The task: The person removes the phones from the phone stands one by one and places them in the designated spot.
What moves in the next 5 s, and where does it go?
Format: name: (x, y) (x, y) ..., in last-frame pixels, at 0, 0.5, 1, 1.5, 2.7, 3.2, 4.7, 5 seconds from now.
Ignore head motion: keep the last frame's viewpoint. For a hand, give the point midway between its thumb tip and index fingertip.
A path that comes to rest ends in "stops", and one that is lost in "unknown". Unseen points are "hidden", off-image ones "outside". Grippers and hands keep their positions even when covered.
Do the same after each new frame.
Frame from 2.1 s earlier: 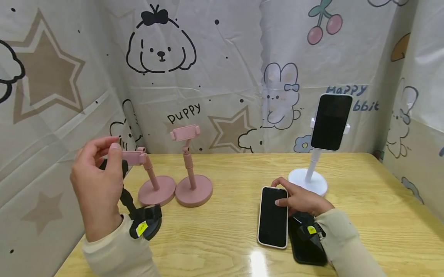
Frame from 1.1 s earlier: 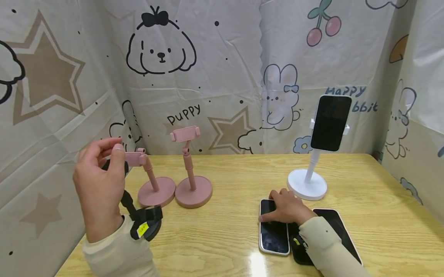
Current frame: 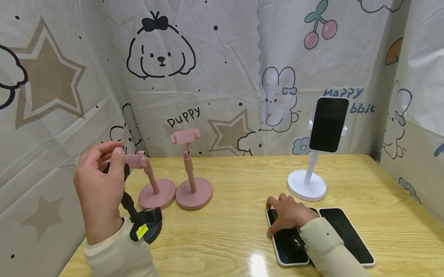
phone in white case: (287, 236) (296, 236) (298, 236) stops
phone in light blue case: (329, 125) (329, 125) (329, 125) (329, 125) (329, 125) (329, 125) (333, 130) (335, 132)
white phone stand: (312, 165) (312, 165) (312, 165) (312, 165) (312, 165) (312, 165) (318, 170) (320, 171)
phone in black case: (317, 236) (326, 234) stops
phone in pale pink case: (346, 235) (356, 234) stops
left hand: (119, 147) (119, 147) (121, 147) (127, 146) (150, 143) (170, 144) (205, 150) (206, 151)
right hand: (261, 218) (270, 219) (271, 219) (268, 204) (320, 145) (325, 142) (336, 138) (336, 139)

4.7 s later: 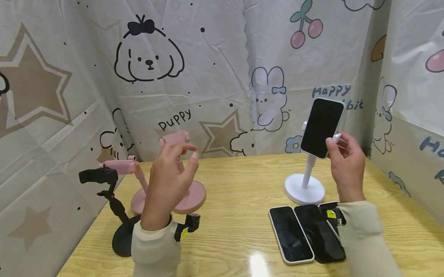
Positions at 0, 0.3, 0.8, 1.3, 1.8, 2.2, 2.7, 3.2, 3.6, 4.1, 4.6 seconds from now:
phone in light blue case: (322, 128) (324, 129) (322, 132) (308, 132) (278, 142) (253, 160) (236, 180) (243, 180) (246, 181) stops
white phone stand: (309, 168) (310, 168) (309, 169) (293, 164) (264, 181) (245, 205) (239, 224) stops
left hand: (193, 153) (194, 153) (195, 153) (193, 153) (206, 155) (223, 160) (226, 178) (229, 180) (225, 186) stops
right hand: (324, 136) (324, 137) (323, 139) (308, 139) (279, 148) (258, 162) (244, 179) (248, 180) (249, 179) (235, 162) (236, 165)

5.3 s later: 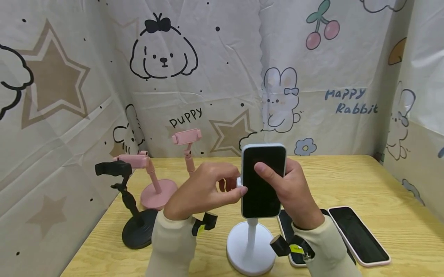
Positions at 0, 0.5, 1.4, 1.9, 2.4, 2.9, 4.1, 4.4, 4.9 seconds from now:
phone in light blue case: (263, 181) (264, 181) (267, 181) (268, 187) (265, 186) (263, 191) (267, 201) (273, 200) (284, 194)
white phone stand: (253, 224) (252, 224) (252, 224) (251, 225) (252, 225) (253, 226) (255, 223) (251, 218) (230, 204)
left hand: (234, 188) (234, 189) (237, 191) (235, 188) (235, 187) (241, 188) (241, 185) (237, 177) (218, 162)
right hand: (251, 164) (252, 165) (258, 166) (258, 169) (256, 172) (247, 178) (252, 198) (259, 195) (267, 181)

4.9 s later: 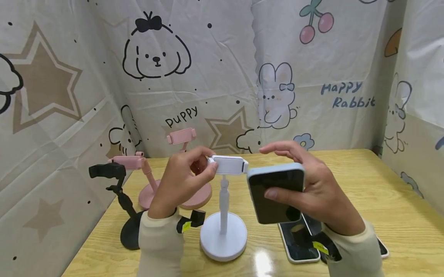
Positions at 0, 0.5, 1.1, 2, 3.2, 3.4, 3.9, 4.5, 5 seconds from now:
phone in light blue case: (276, 193) (277, 188) (276, 183) (264, 199) (265, 224) (267, 225) (268, 234) stops
white phone stand: (224, 204) (194, 198) (181, 200) (170, 201) stops
left hand: (211, 161) (177, 156) (155, 157) (144, 159) (147, 157) (149, 157) (150, 157) (147, 155) (146, 154)
right hand: (258, 180) (259, 172) (261, 167) (252, 190) (250, 201) (250, 199) (247, 211) (245, 215) (245, 215)

